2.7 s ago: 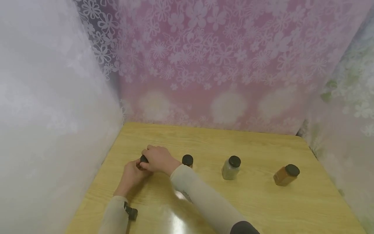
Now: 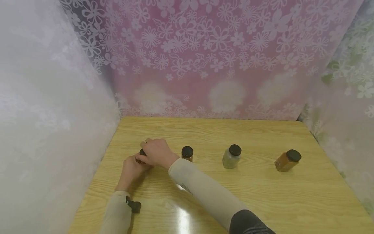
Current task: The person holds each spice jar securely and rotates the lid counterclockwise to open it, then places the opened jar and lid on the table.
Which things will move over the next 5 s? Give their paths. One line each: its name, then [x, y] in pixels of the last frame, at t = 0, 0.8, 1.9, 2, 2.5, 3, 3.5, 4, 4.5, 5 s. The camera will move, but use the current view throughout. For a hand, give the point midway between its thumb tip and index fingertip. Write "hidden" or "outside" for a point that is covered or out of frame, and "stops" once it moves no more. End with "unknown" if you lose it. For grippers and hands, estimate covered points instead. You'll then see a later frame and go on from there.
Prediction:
black lid of the tan spice jar: [144, 153] [143, 152] [143, 154] [144, 154] [149, 163] [154, 183] [158, 189] stops
left hand: [154, 162] [155, 160] [153, 159] [153, 158] [151, 159] [156, 158] [157, 159] [149, 162] [171, 158] [188, 147]
right hand: [144, 153] [147, 154] [146, 154] [146, 154] [150, 164] [157, 184] [161, 189] [164, 189] [178, 149] [187, 141]

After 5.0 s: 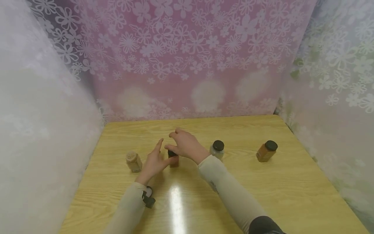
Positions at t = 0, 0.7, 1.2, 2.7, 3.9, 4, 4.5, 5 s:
left hand: [173, 147] [181, 153] [181, 155] [179, 158] stops
right hand: [171, 141] [170, 149] [171, 154] stops

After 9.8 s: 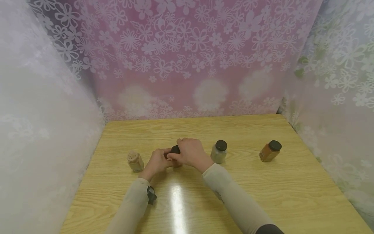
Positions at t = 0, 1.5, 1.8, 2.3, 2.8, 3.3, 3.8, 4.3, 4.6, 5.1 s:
black lid of the red spice jar: [176, 150] [176, 152] [176, 152] [178, 152] [181, 155] [185, 164] [187, 175] [188, 180] [188, 182] [189, 184]
right hand: [178, 152] [176, 152] [176, 152] [179, 153] [181, 155] [186, 165] [189, 178] [191, 182] [192, 183] [193, 185]

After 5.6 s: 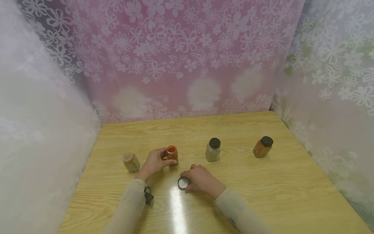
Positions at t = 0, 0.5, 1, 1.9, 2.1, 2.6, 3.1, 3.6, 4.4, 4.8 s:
left hand: [179, 154] [167, 158] [198, 152] [219, 145] [220, 146] [221, 150] stops
right hand: [188, 184] [192, 169] [207, 143] [217, 139] [217, 142] [216, 145] stops

